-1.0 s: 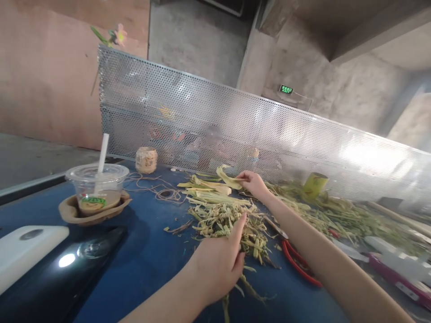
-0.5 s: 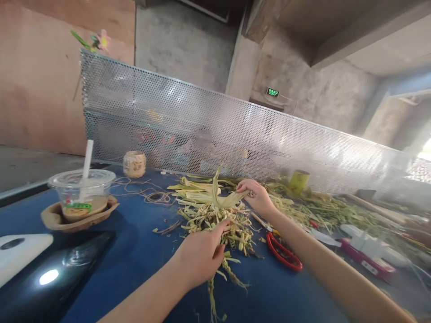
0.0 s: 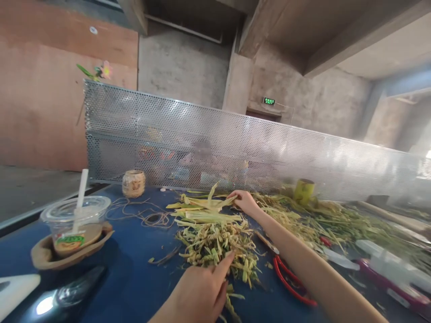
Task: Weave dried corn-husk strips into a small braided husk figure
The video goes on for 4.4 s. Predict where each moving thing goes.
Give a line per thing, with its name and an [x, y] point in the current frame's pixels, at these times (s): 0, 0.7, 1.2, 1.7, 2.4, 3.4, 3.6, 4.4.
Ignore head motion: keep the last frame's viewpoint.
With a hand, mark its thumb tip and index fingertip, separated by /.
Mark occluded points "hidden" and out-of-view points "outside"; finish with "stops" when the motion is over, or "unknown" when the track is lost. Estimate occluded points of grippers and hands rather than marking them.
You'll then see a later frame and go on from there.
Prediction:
long pale green corn husk with curled tip: hidden hidden hidden [285, 210] [287, 201] [297, 199] [297, 208] [279, 195]
right hand: [237, 204]/[227, 201] [264, 196]/[263, 194] [276, 197]/[276, 194] [293, 202]/[292, 199] [294, 192]/[293, 196] [299, 203]/[295, 199] [304, 206]/[302, 206] [292, 198]/[287, 192]

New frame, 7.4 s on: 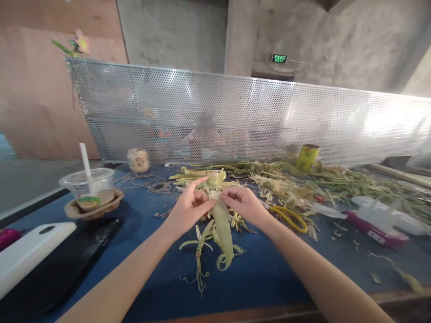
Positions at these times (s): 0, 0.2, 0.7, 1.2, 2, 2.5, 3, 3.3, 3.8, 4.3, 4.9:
long pale green corn husk with curled tip: [223, 226] [217, 219] [223, 227] [229, 232] [226, 214] [222, 207] [229, 216] [226, 206] [230, 193] [245, 186] [254, 178]
narrow pale corn-husk strip: hidden hidden hidden hidden hidden hidden hidden hidden [226, 214] [227, 220] [215, 219]
left hand: [217, 198]/[208, 178] [212, 194]/[202, 174] [221, 205]/[206, 178] [222, 202]/[210, 178] [215, 196]/[198, 166] [204, 187]/[191, 165] [211, 191]/[199, 172] [213, 196]/[197, 171] [214, 200]/[197, 171] [220, 201]/[199, 172] [214, 196]/[192, 172]
right hand: [221, 196]/[227, 206] [219, 200]/[223, 207] [222, 200]/[229, 208] [222, 200]/[227, 208] [247, 173]/[244, 183] unknown

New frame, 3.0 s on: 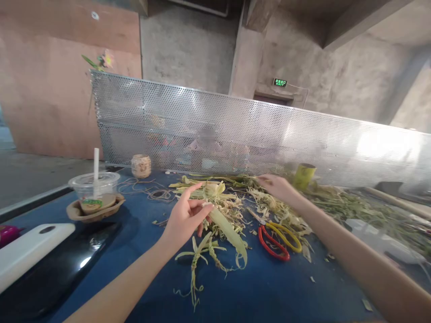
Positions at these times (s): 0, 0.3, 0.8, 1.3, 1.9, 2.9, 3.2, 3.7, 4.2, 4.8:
long pale green corn husk with curled tip: [228, 229] [226, 219] [230, 206] [245, 201] [253, 193] [285, 177] [219, 225] [219, 210] [230, 249] [230, 255]
narrow pale corn-husk strip: hidden hidden [224, 226] [224, 233] [213, 231] [206, 240] [206, 240] [206, 240] hidden hidden
left hand: [213, 203]/[202, 183] [215, 208]/[200, 182] [215, 211]/[200, 182] [221, 214]/[202, 184] [215, 208]/[195, 183] [220, 204]/[203, 181] [222, 207]/[204, 187] [213, 202]/[195, 184] [218, 213]/[194, 185] [222, 217]/[198, 187]
right hand: [255, 182]/[254, 180] [226, 217]/[225, 220] [242, 206]/[242, 213] [253, 201]/[255, 203] [260, 196]/[258, 197] [269, 183]/[265, 185] [232, 208]/[228, 215] [229, 214]/[227, 210] [227, 224]/[223, 218] [217, 214]/[217, 218]

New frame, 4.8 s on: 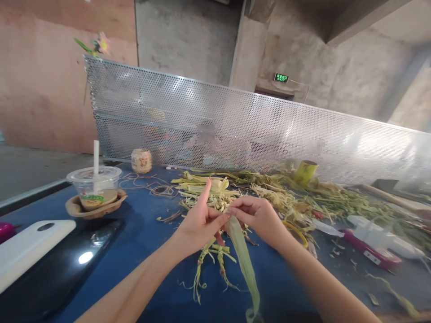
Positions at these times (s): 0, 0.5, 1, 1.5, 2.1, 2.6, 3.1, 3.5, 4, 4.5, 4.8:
long pale green corn husk with curled tip: [242, 253] [236, 264] [239, 262] [248, 258] [247, 255] [253, 262] [250, 251] [247, 257] [248, 253] [250, 247] [245, 253]
left hand: [233, 214]/[205, 183] [233, 217]/[210, 190] [233, 208]/[211, 182] [237, 213]/[220, 187] [236, 224]/[217, 180] [239, 220]/[212, 183] [237, 220]/[210, 184] [238, 223]/[210, 184] [239, 225]/[210, 185] [231, 220]/[206, 185] [227, 218]/[208, 182]
right hand: [228, 211]/[227, 215] [230, 219]/[227, 218] [232, 223]/[232, 223] [234, 222]/[236, 217] [232, 217]/[229, 219] [238, 220]/[235, 224] [236, 218]/[231, 219] [232, 220]/[229, 219] [232, 224]/[228, 223] [228, 224]/[231, 223] [228, 223]/[233, 230]

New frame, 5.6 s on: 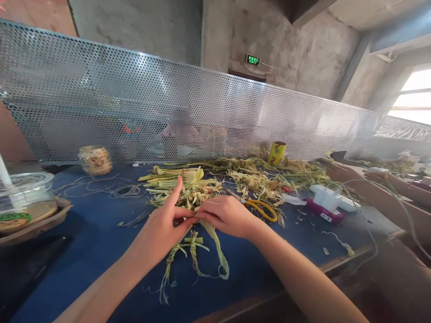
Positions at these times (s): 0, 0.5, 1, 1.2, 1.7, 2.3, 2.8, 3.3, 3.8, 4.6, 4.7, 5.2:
long pale green corn husk with curled tip: [215, 240] [213, 236] [203, 233] [203, 234] [206, 237] [210, 237] [209, 235] [210, 235] [208, 237] [209, 233] [207, 234] [205, 234]
left hand: [197, 213]/[179, 179] [196, 214]/[181, 178] [200, 212]/[179, 178] [199, 212]/[177, 176] [200, 210]/[180, 176] [201, 215]/[187, 176] [198, 211]/[189, 176] [196, 211]/[186, 176] [194, 213]/[189, 178] [199, 214]/[188, 176] [199, 215]/[187, 175] [198, 211]/[182, 171]
right hand: [199, 216]/[202, 220] [198, 215]/[200, 216] [201, 209]/[203, 215] [200, 210]/[203, 216] [201, 214]/[204, 217] [200, 218]/[199, 221] [199, 219]/[199, 216] [201, 218]/[196, 216] [201, 220]/[199, 220] [199, 218]/[198, 215] [199, 220]/[198, 219] [198, 219]/[197, 212]

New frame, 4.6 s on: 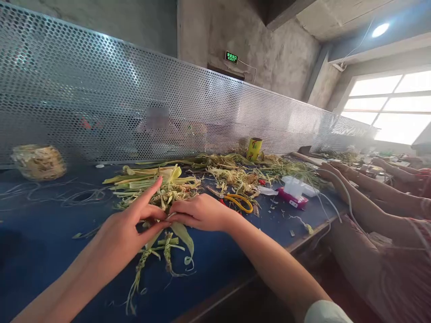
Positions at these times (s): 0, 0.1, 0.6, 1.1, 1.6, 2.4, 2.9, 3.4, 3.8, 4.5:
long pale green corn husk with curled tip: [182, 234] [180, 235] [178, 235] [178, 230] [178, 232] [174, 223] [172, 224] [170, 226] [174, 233] [168, 227]
left hand: [169, 216]/[157, 176] [170, 217]/[156, 175] [168, 212]/[150, 172] [168, 213]/[155, 172] [169, 218]/[157, 176] [172, 219]/[162, 179] [169, 222]/[161, 178] [172, 222]/[164, 179] [170, 219]/[161, 177] [173, 223]/[170, 184]
right hand: [171, 220]/[171, 217] [171, 221]/[171, 221] [171, 221]/[170, 214] [170, 220]/[170, 213] [174, 218]/[172, 220] [170, 223]/[172, 224] [171, 222]/[177, 226] stops

